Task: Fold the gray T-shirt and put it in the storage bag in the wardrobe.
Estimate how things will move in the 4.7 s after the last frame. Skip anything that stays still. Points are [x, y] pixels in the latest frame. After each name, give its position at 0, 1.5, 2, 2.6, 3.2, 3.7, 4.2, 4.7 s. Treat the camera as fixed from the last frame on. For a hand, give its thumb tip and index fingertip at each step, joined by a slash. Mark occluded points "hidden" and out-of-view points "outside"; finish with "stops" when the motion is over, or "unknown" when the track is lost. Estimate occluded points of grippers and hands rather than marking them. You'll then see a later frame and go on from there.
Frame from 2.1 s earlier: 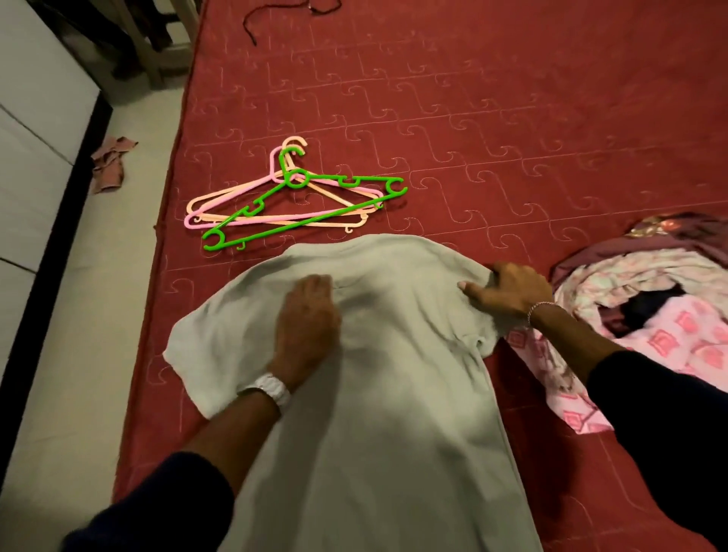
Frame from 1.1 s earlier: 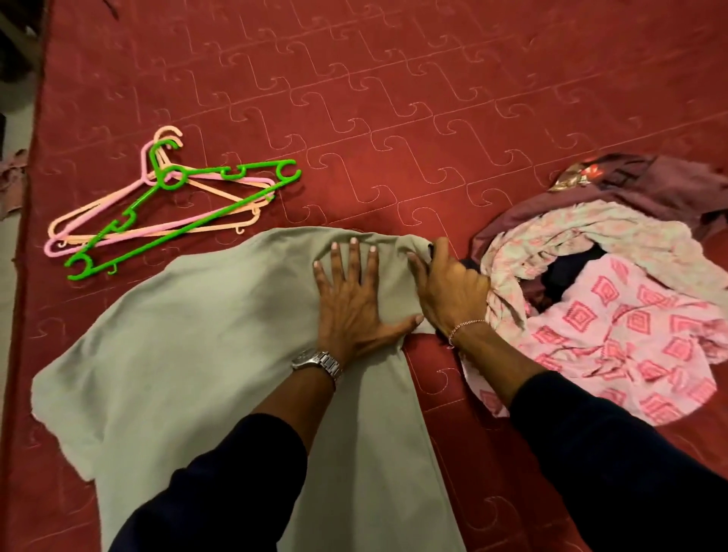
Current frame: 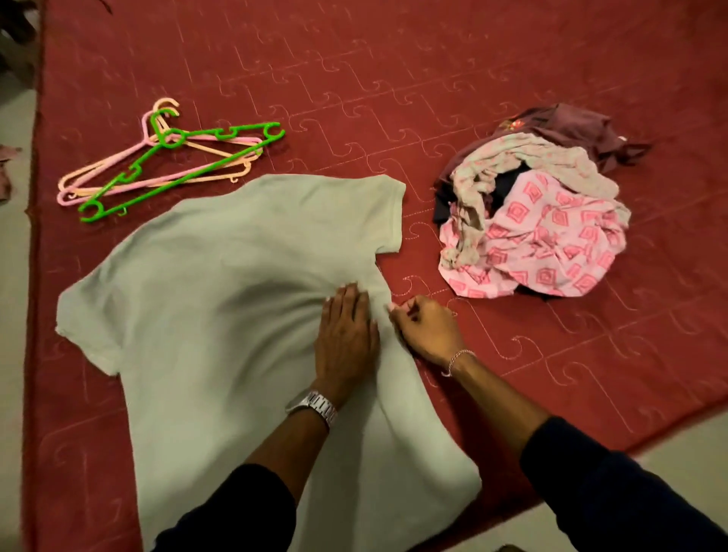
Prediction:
gray T-shirt: [267, 359] [279, 384] [257, 396] [253, 393] [260, 349] [247, 314] [249, 342] [243, 327]
left hand: [369, 321]/[360, 298] [174, 542]/outside outside outside [87, 339]/[86, 362] [32, 308]/[35, 320] [49, 326]/[60, 336] [58, 375]/[67, 389]
right hand: [388, 306]/[402, 322] [258, 510]/[252, 493] outside/[159, 521] [152, 548]/[155, 484] [141, 342]/[149, 316] [97, 327]/[127, 271] [100, 294]/[115, 253] [101, 345]/[112, 323]

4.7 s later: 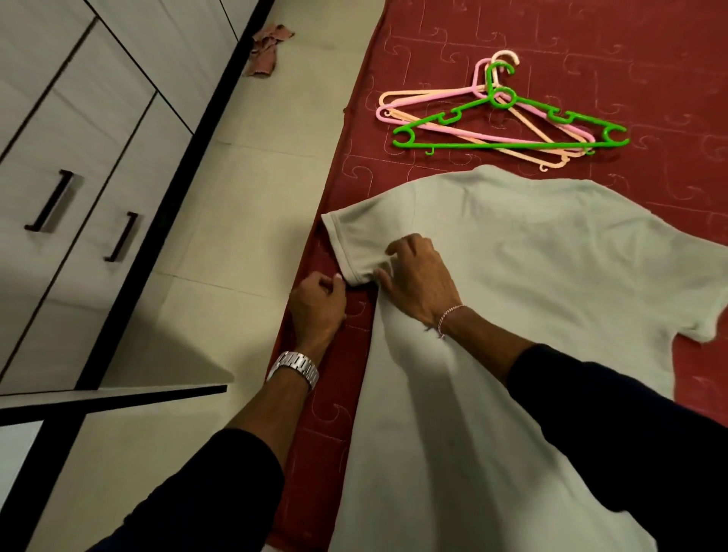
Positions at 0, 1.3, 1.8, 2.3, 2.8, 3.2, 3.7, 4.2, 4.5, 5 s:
gray T-shirt: [518, 330] [525, 405] [571, 412] [583, 395] [575, 399] [574, 395] [561, 409] [574, 375] [570, 369] [561, 350]
left hand: [337, 273]/[337, 288] [356, 507]/[345, 497] [453, 533]/[450, 512] [508, 543]/[489, 531] [503, 536]/[465, 460] [511, 538]/[466, 464] [409, 290]/[397, 290] [506, 227]/[502, 237] [488, 234]/[495, 218] [465, 182]/[461, 200]
right hand: [380, 268]/[392, 252] [378, 373]/[378, 387] [468, 383]/[474, 396] [511, 391]/[512, 404] [486, 419]/[471, 389] [469, 392]/[466, 344] [462, 338]/[467, 325] [529, 207]/[511, 233] [550, 213]/[559, 227] [531, 234]/[548, 246]

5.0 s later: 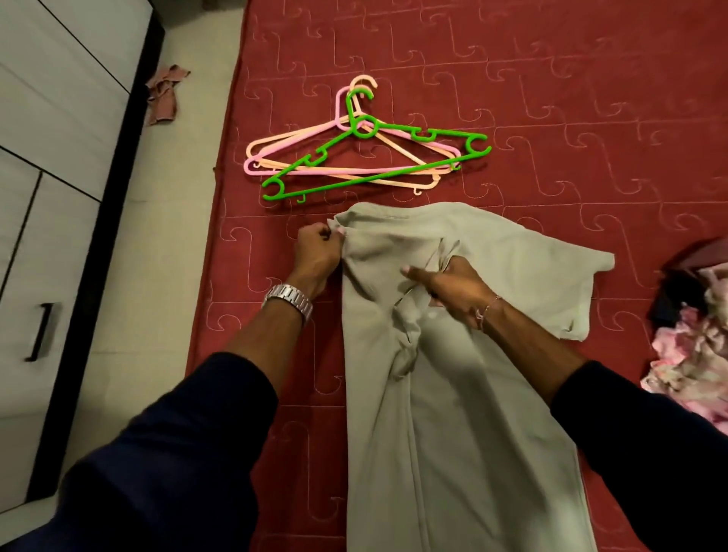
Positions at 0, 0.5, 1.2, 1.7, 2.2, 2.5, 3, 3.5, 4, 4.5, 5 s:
gray T-shirt: [455, 381] [456, 380] [452, 380] [455, 373] [453, 384] [453, 386] [472, 393] [456, 416] [472, 458] [466, 462] [470, 475]
left hand: [338, 226]/[339, 245] [331, 217]/[325, 234] [329, 216]/[323, 236] [334, 217]/[327, 227] [395, 293]/[384, 265] [392, 292]/[384, 259] [369, 369]/[368, 336] [376, 452]/[368, 408] outside/[383, 511] outside outside/[398, 539]
right hand: [405, 271]/[421, 282] [438, 250]/[435, 284] [428, 268]/[448, 272] [452, 250]/[459, 265] [435, 266]/[445, 266] [453, 262]/[468, 264] [415, 362]/[424, 370] [419, 435]/[427, 457] outside outside outside/[446, 544]

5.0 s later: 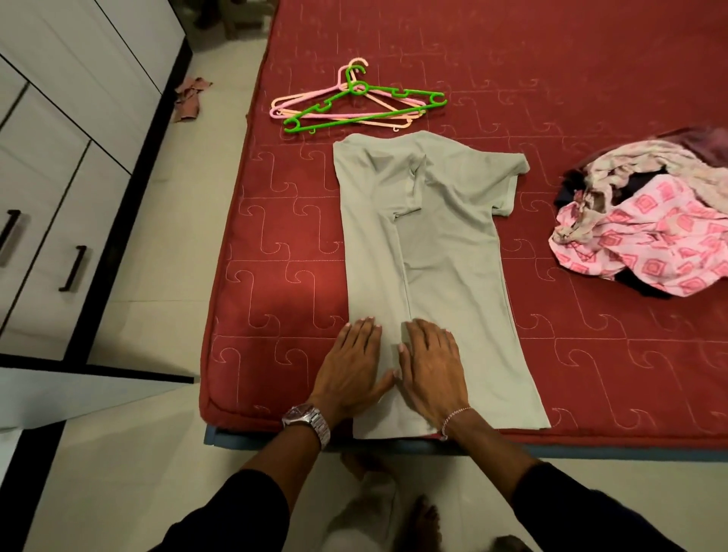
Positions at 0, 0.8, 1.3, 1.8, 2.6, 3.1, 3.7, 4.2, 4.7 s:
gray T-shirt: [425, 267] [416, 247] [417, 234] [418, 238] [416, 237] [418, 233] [421, 244] [418, 256] [437, 259]
left hand: [396, 367]/[377, 326] [370, 174]/[364, 154] [385, 182]/[375, 154] [392, 185]/[380, 157] [380, 173]/[369, 150] [356, 160]/[360, 167] [378, 187]/[384, 164] [452, 260]/[471, 246] [490, 282]/[498, 289]
right hand: [403, 348]/[411, 328] [393, 164]/[407, 175] [406, 149]/[426, 128] [408, 182]/[437, 149] [399, 169]/[417, 157] [356, 192]/[367, 181] [365, 218]/[369, 202] [467, 282]/[475, 270] [500, 337]/[516, 349]

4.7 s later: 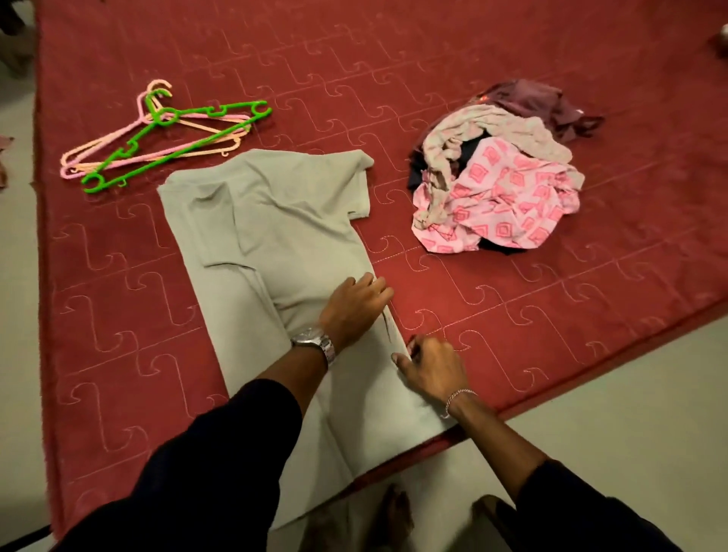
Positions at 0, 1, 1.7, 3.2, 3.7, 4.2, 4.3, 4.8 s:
gray T-shirt: [305, 294] [273, 305] [266, 313] [254, 279] [251, 279] [257, 281] [256, 280] [258, 275]
left hand: [366, 299]/[377, 302] [270, 317]/[276, 317] [304, 336]/[298, 300] [228, 188]/[233, 193] [170, 189]/[176, 205] [278, 155]/[254, 165] [274, 155]/[251, 163] [260, 149]/[255, 157]
right hand: [393, 353]/[411, 359] [365, 472]/[342, 413] [331, 427]/[328, 402] [274, 198]/[271, 182] [253, 201]/[248, 183] [259, 206]/[262, 184] [261, 213]/[269, 181] [273, 220]/[292, 214]

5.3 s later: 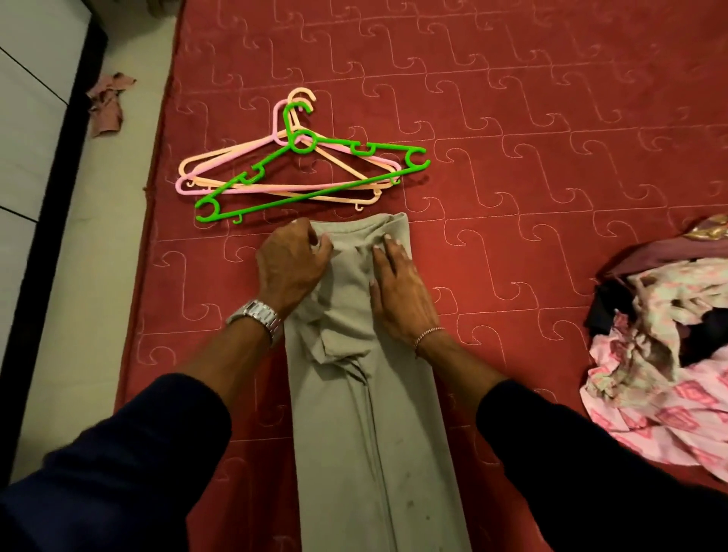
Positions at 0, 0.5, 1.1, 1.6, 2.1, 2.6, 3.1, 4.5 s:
gray T-shirt: [364, 393] [364, 397] [361, 406] [359, 413] [363, 402] [364, 399] [364, 398] [373, 482]
left hand: [325, 232]/[313, 241] [308, 278]/[286, 284] [295, 287]/[280, 296] [325, 261]/[312, 259] [359, 289]/[357, 270] [353, 302]/[361, 257] [352, 294]/[346, 267] outside/[296, 524]
right hand: [377, 282]/[380, 245] [349, 287]/[378, 242] [324, 367]/[336, 359] [302, 333]/[331, 301] [382, 278]/[382, 293] [393, 322]/[391, 287] [361, 352]/[373, 288] outside

